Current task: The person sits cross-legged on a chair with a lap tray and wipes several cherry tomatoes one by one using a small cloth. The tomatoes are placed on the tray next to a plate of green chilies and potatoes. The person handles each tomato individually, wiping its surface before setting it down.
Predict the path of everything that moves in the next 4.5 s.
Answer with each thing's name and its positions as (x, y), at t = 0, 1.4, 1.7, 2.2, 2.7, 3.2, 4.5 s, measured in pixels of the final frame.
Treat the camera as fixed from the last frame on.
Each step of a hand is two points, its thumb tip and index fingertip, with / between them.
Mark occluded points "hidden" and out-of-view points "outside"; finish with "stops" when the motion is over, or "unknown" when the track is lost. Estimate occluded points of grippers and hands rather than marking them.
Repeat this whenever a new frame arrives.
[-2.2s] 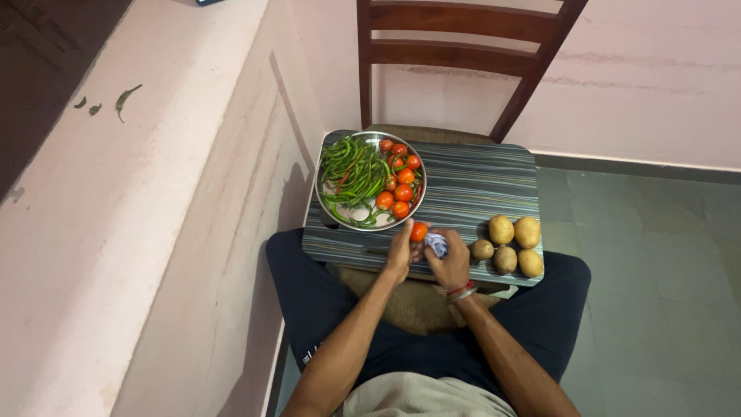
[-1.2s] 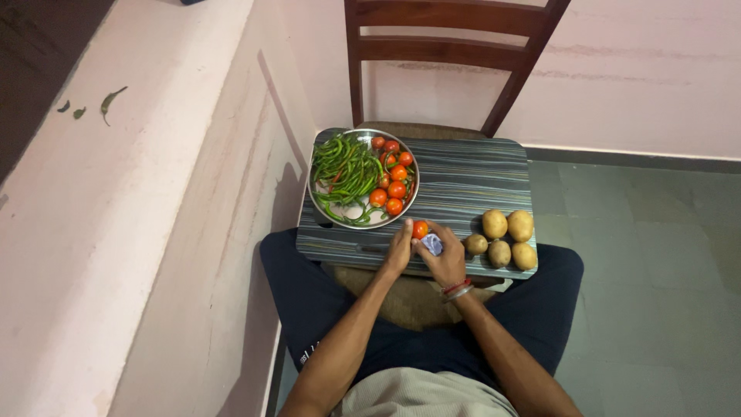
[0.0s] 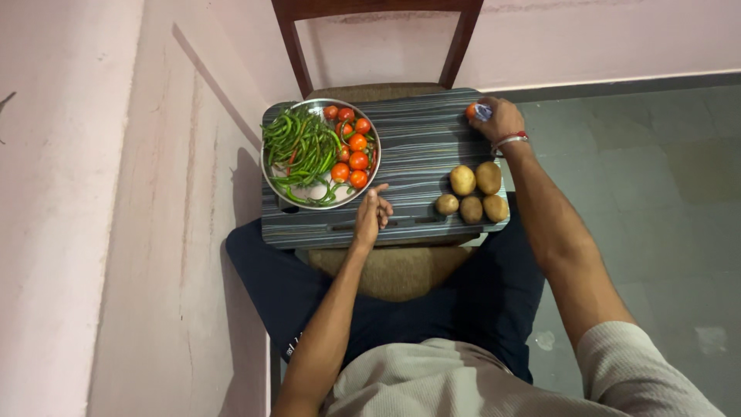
small orange-red tomato: (472, 112) (445, 113) (379, 177) (375, 185) stops
small blue-and-white checked cloth: (483, 112) (454, 112) (388, 178) (387, 189) (400, 217) (398, 225) (490, 215)
left hand: (370, 191)/(386, 186) (365, 188)/(383, 185) (347, 189)/(366, 189) (333, 189)/(351, 190) (397, 301)/(400, 291) (474, 299)/(471, 287) (452, 210)/(445, 185)
right hand: (471, 124)/(480, 102) (442, 122)/(450, 105) (385, 189)/(380, 171) (374, 199)/(379, 165) (381, 220)/(390, 200) (384, 232)/(390, 214) (504, 199)/(492, 209)

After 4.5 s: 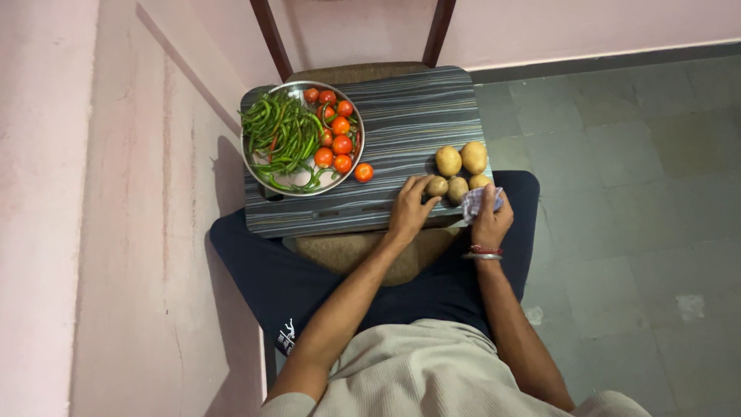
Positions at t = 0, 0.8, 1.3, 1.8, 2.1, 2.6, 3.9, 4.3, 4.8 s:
small red tomato: (342, 163) (342, 163) (342, 163) (342, 163) (342, 163) (342, 170) (372, 196) (364, 197) (371, 202)
small blue-and-white checked cloth: (478, 203) (486, 196) (483, 200) (467, 206) (466, 207) (463, 209) (412, 210) (382, 208) (385, 214)
left hand: (440, 199)/(432, 174) (447, 202)/(435, 175) (414, 184)/(401, 165) (338, 179)/(338, 158) (343, 179)/(338, 157) (343, 182)/(336, 157) (372, 202)/(372, 186) (354, 189)/(368, 200) (362, 196)/(377, 203)
right hand: (492, 186)/(480, 197) (504, 180)/(488, 190) (499, 184)/(486, 190) (479, 188)/(470, 190) (477, 189)/(468, 195) (471, 192)/(464, 201) (412, 200)/(419, 193) (375, 216)/(377, 194) (379, 220)/(378, 200)

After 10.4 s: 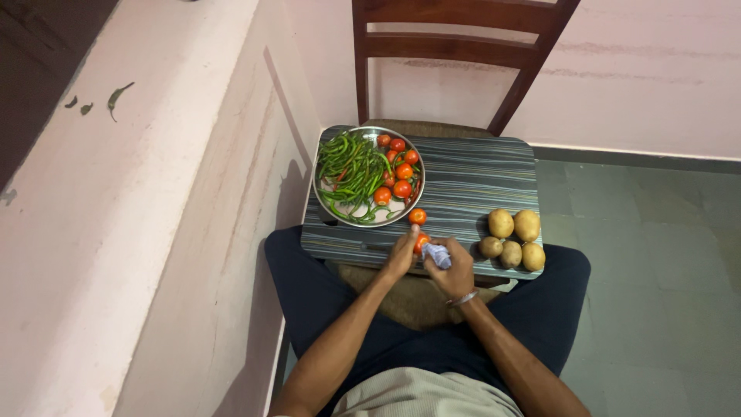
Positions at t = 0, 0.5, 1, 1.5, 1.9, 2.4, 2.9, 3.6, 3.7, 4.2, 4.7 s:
small blue-and-white checked cloth: (437, 255) (437, 254) (452, 247) (446, 248) (438, 255) (440, 253) (446, 250) (440, 252) (437, 254) (441, 251) (444, 250)
left hand: (412, 228)/(427, 243) (420, 233)/(428, 235) (427, 236)/(432, 244) (426, 235)/(429, 241) (425, 234)/(429, 244) (424, 233)/(431, 247) (424, 232)/(427, 246) (422, 231)/(429, 240) (419, 228)/(427, 239) (425, 234)/(431, 240) (423, 234)/(431, 242)
right hand: (428, 255)/(434, 242) (428, 256)/(435, 242) (440, 246)/(448, 235) (436, 248)/(444, 236) (428, 257)/(435, 243) (431, 253)/(438, 240) (433, 249)/(441, 238) (430, 253)/(437, 241) (428, 255)/(434, 242) (431, 253)/(437, 241) (433, 251)/(440, 237)

